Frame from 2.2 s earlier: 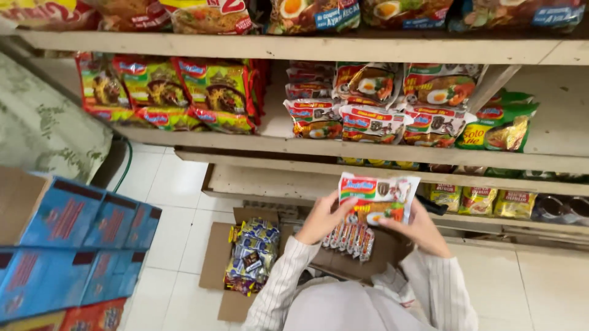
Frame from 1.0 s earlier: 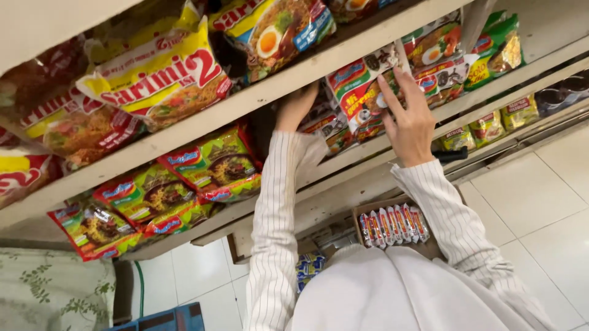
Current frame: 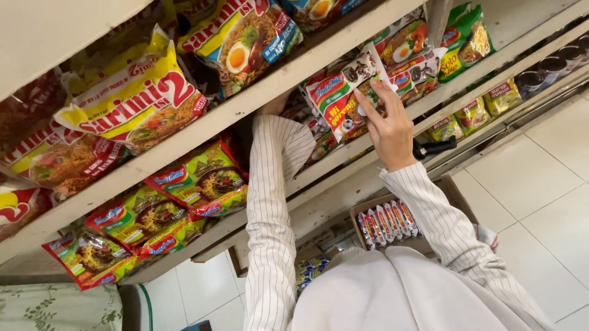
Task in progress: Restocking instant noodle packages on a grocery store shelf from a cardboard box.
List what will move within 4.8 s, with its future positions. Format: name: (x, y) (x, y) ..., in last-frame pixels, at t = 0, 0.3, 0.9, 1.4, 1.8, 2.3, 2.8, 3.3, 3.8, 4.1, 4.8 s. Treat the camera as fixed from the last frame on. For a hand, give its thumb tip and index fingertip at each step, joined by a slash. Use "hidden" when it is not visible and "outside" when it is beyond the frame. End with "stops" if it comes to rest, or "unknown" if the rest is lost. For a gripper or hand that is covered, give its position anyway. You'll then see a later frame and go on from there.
white Indomie noodle packet: (348, 94) (349, 93) (322, 90) (331, 75) (330, 78) (325, 80) (321, 102) stops
white Indomie noodle packet: (409, 217) (409, 217) (409, 217) (409, 217) (409, 217) (409, 217) (409, 217) (409, 217) (431, 232) (444, 226) (430, 223)
white cloth with red stripes: (486, 239) (486, 239) (486, 239) (486, 239) (486, 239) (486, 239) (486, 239) (486, 239) (486, 239) (486, 239) (467, 237)
left hand: (312, 103)/(306, 88) (303, 110)/(297, 96) (292, 118)/(286, 103) (304, 63)/(297, 51) (300, 65)/(293, 54) (308, 92)/(294, 67) (372, 142)/(343, 116) (434, 220)/(431, 211) (419, 225)/(421, 221) (432, 228)/(429, 224) (425, 226)/(412, 221)
right hand: (373, 116)/(356, 91) (374, 116)/(358, 92) (338, 91)/(322, 74) (353, 76)/(337, 64) (335, 90)/(337, 60) (378, 81)/(396, 42) unknown

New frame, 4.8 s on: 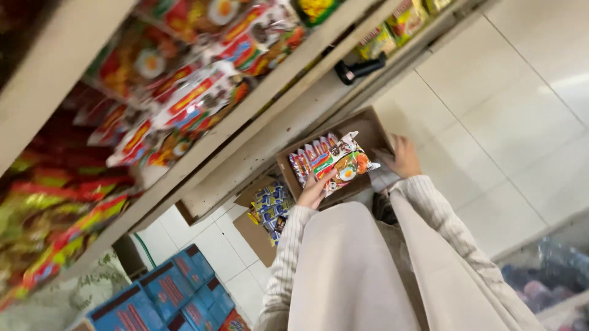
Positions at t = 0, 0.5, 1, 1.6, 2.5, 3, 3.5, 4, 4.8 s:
white Indomie noodle packet: (341, 165) (284, 174) (314, 198) (374, 208) (288, 237) (222, 224) (251, 224) (295, 235) (245, 186)
white cloth with red stripes: (383, 170) (379, 160) (357, 225) (447, 225) (313, 228) (270, 249) (303, 248) (308, 205) (262, 265)
left hand: (332, 171)/(327, 163) (248, 195)/(256, 171) (309, 216)/(301, 183) (345, 238)/(342, 206) (242, 262)/(262, 233) (200, 249)/(201, 211) (206, 252)/(223, 181) (306, 254)/(309, 209) (233, 210)/(254, 175)
right hand: (379, 158)/(387, 140) (382, 145)/(387, 139) (369, 236)/(382, 226) (460, 164)/(432, 128) (309, 193)/(295, 173) (275, 230)/(264, 196) (314, 264)/(309, 198) (321, 205)/(329, 164) (285, 289)/(265, 250)

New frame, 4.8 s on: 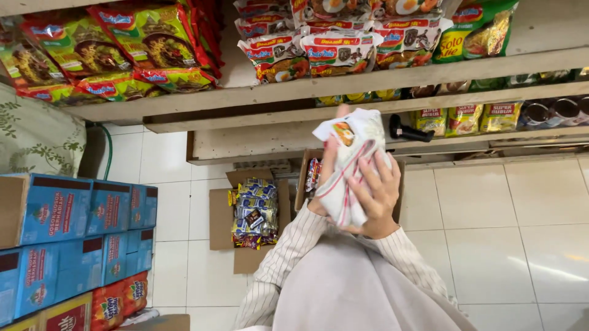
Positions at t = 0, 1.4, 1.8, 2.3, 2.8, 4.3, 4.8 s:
white Indomie noodle packet: (348, 133) (466, 231) (350, 197) (335, 197) (326, 178) outside outside
white cloth with red stripes: (352, 179) (470, 248) (420, 209) (409, 202) (404, 202) stops
left hand: (332, 141)/(360, 130) (454, 239)/(445, 217) (348, 203)/(338, 190) (329, 202)/(319, 192) (320, 182)/(307, 169) outside outside
right hand: (344, 214)/(358, 172) (508, 224)/(494, 208) (438, 212)/(436, 206) (424, 204)/(423, 200) (414, 192)/(421, 181) outside outside

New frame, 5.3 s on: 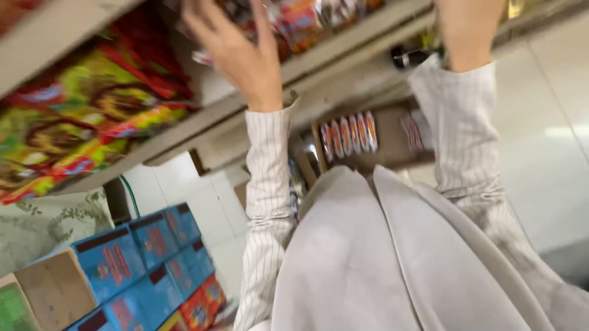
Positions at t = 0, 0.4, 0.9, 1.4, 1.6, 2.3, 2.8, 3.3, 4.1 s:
white Indomie noodle packet: (370, 131) (370, 131) (370, 131) (393, 137) (404, 149) (393, 173) (326, 176) (327, 157) (438, 141)
white cloth with red stripes: (414, 131) (414, 131) (414, 131) (414, 131) (414, 131) (414, 131) (405, 135) (481, 74) (556, 101)
left hand: outside (378, 103)/(374, 98) (384, 131)/(380, 123) (393, 126)/(393, 118) (408, 139)/(408, 131) (381, 180)/(378, 168) (312, 195)/(317, 177) (310, 186)/(312, 153) (395, 183)/(428, 141)
right hand: (440, 4)/(457, 0) (425, 126)/(421, 113) (379, 164)/(382, 167) (405, 157)/(402, 153) (419, 151)/(416, 148) (427, 147)/(419, 146) (414, 135)/(420, 135) (505, 90)/(509, 78) (501, 153)/(542, 71)

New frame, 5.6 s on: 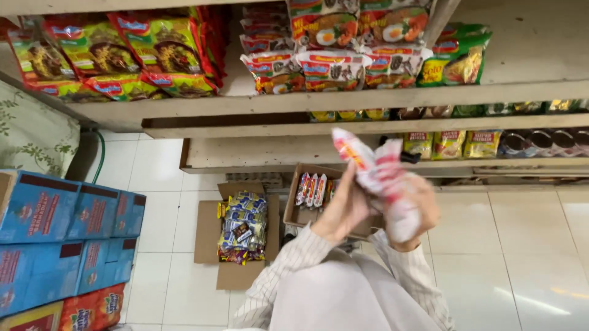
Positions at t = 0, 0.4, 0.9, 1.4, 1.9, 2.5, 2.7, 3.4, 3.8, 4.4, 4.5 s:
white Indomie noodle packet: (357, 158) (384, 195) (405, 253) (385, 212) (315, 230) (270, 239) (271, 224) (245, 130) (228, 39) hidden hidden
white cloth with red stripes: (396, 188) (441, 236) (460, 248) (423, 238) (385, 234) (369, 223) (364, 250) (376, 239) stops
left hand: (348, 165)/(364, 159) (364, 193)/(395, 185) (412, 258)/(417, 224) (384, 234)/(404, 222) (286, 238)/(314, 203) (243, 248)/(262, 216) (243, 232)/(265, 202) (242, 136)/(217, 118) (214, 53)/(202, 42) (241, 8)/outside (250, 5)/outside
right hand: (391, 182)/(403, 177) (409, 249)/(434, 227) (441, 252)/(452, 226) (402, 275)/(409, 240) (384, 234)/(390, 225) (383, 234)/(380, 225) (376, 267)/(384, 263) (274, 147)/(266, 119) (260, 52)/(264, 38) (238, 20)/outside (246, 20)/outside

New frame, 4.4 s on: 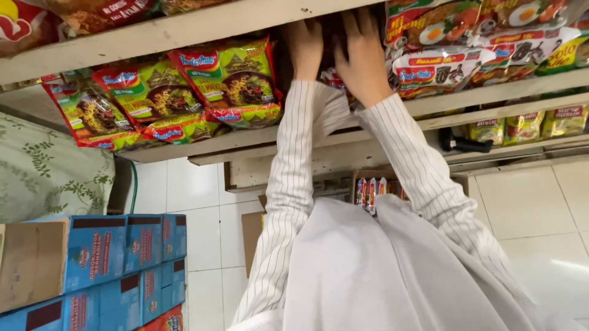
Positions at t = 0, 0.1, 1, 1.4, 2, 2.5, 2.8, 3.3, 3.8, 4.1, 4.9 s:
white Indomie noodle packet: (416, 207) (416, 207) (416, 207) (416, 207) (424, 214) (421, 224) (438, 211) (363, 191) (359, 198) (390, 200) (490, 275)
white cloth with red stripes: (476, 252) (476, 252) (476, 252) (476, 252) (476, 252) (476, 252) (476, 252) (431, 238) (440, 214) (565, 160) outside
left hand: (313, 16)/(300, 3) (315, 8)/outside (373, 65)/(359, 44) (400, 207)/(391, 191) (416, 208)/(420, 201) (412, 220)/(424, 205) (435, 214)/(437, 197) (357, 191)/(356, 187) (326, 203)/(342, 182) (347, 225)/(358, 183) outside/(453, 259)
right hand: (337, 42)/(347, 7) (339, 37)/(347, 7) (404, 93)/(392, 60) (442, 208)/(444, 200) (412, 234)/(415, 234) (414, 228)/(418, 229) (436, 222)/(450, 220) (420, 248)/(419, 238) (450, 210)/(451, 212) (562, 187)/(580, 187) outside/(494, 324)

